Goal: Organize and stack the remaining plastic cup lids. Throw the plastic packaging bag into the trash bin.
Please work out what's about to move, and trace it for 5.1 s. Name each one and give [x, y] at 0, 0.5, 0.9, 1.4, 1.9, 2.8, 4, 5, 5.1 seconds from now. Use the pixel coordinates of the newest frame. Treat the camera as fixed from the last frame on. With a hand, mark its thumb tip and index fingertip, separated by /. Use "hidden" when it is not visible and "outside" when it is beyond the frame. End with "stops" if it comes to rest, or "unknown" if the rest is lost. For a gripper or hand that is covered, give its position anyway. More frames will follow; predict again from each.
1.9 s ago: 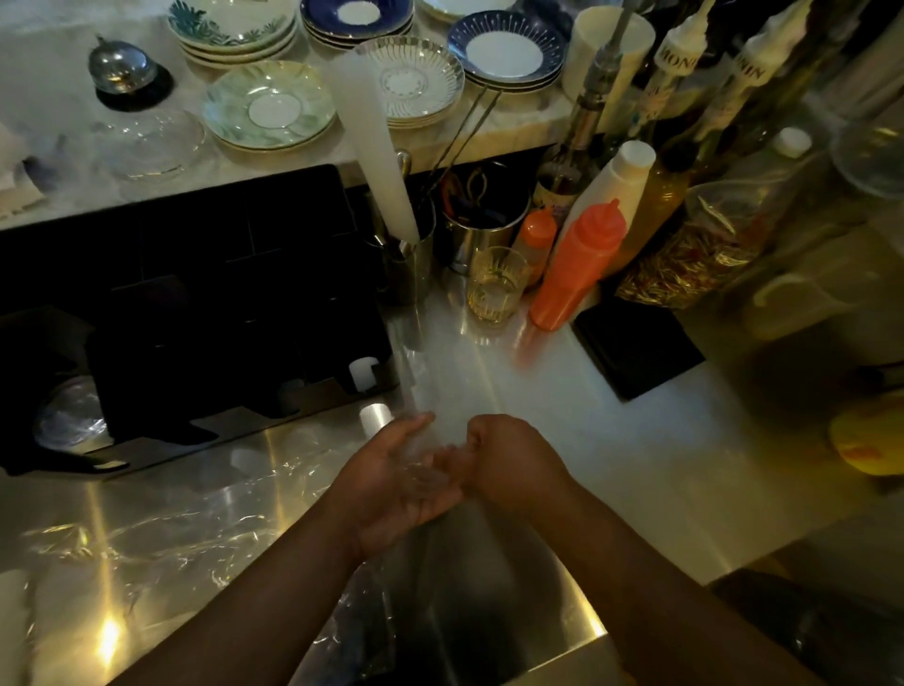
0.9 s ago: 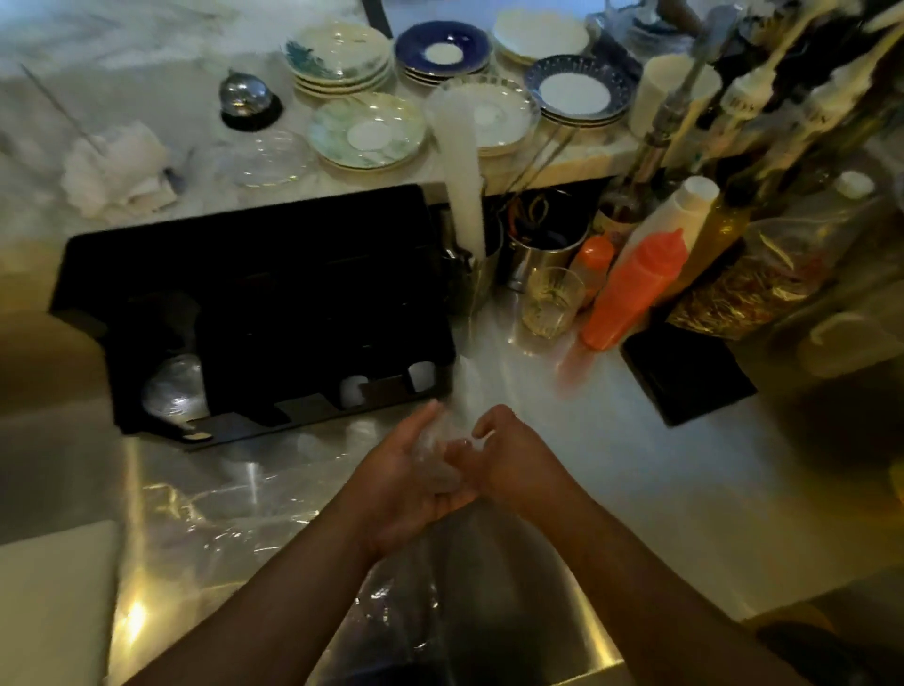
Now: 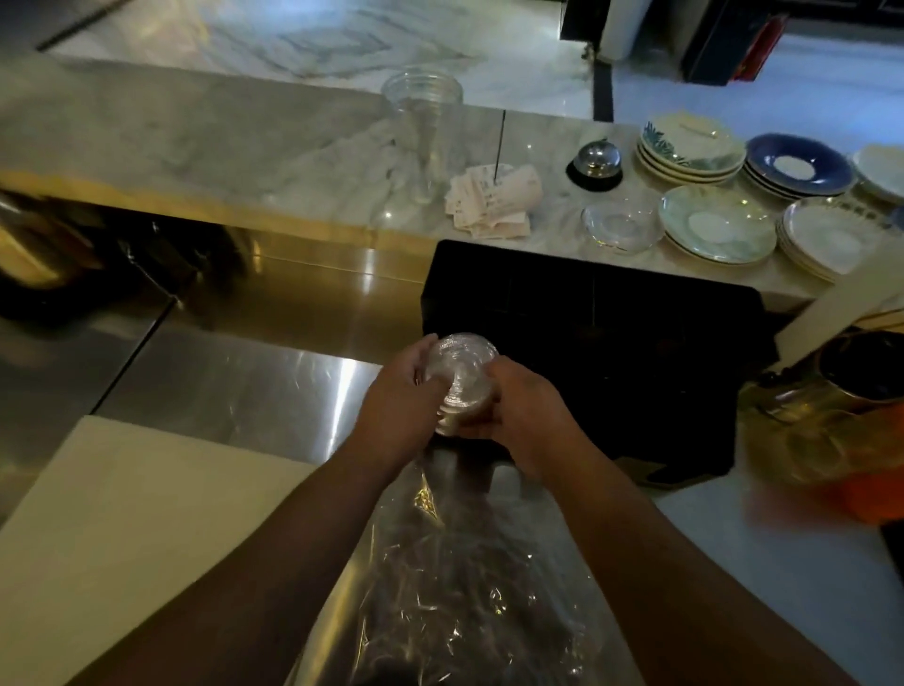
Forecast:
clear plastic packaging bag: [473, 591] [473, 591] [473, 591] [473, 591] [473, 591] [473, 591] [650, 647] outside outside
left hand: [447, 371]/[438, 331] [443, 357]/[430, 353] [443, 373]/[439, 361] [452, 412]/[437, 384] [454, 414]/[444, 375] [449, 595]/[450, 487] [583, 685]/outside outside outside
right hand: [481, 374]/[465, 373] [476, 367]/[479, 362] [477, 366]/[488, 349] [472, 407]/[481, 397] [475, 414]/[485, 398] [563, 642]/[578, 586] outside outside outside

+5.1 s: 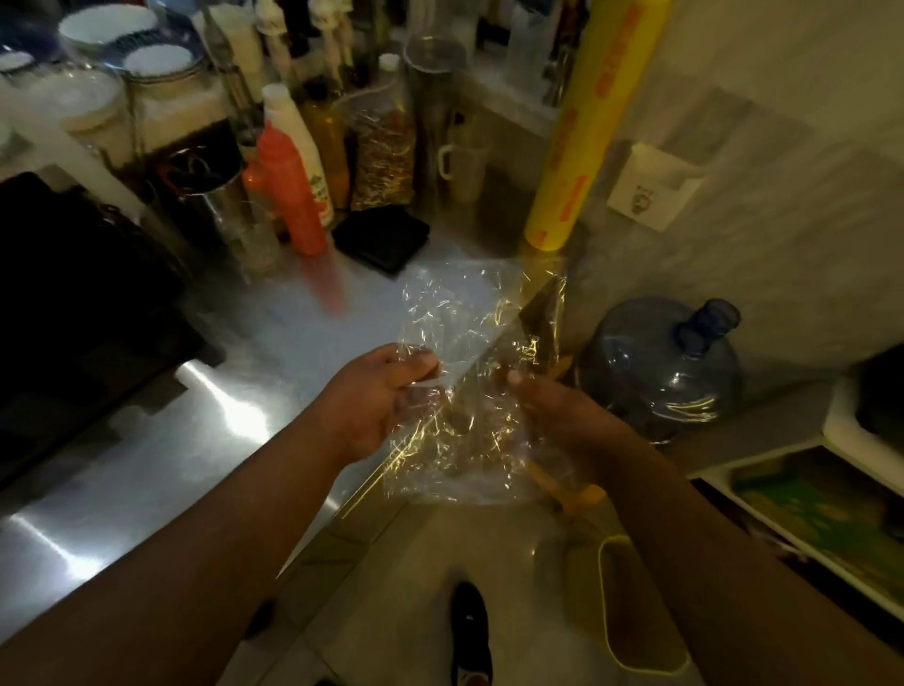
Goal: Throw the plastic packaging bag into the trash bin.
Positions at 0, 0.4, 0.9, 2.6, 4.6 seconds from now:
clear plastic packaging bag: [477, 385] [536, 383] [534, 456] [617, 571] [541, 544]
left hand: [430, 359]/[433, 364] [474, 374]/[493, 365] [512, 406]/[529, 380] [481, 408]/[474, 384] [467, 431]/[471, 393]
right hand: [504, 376]/[487, 381] [565, 393]/[559, 381] [599, 443]/[590, 429] [619, 607]/[634, 615] [513, 576]/[537, 564]

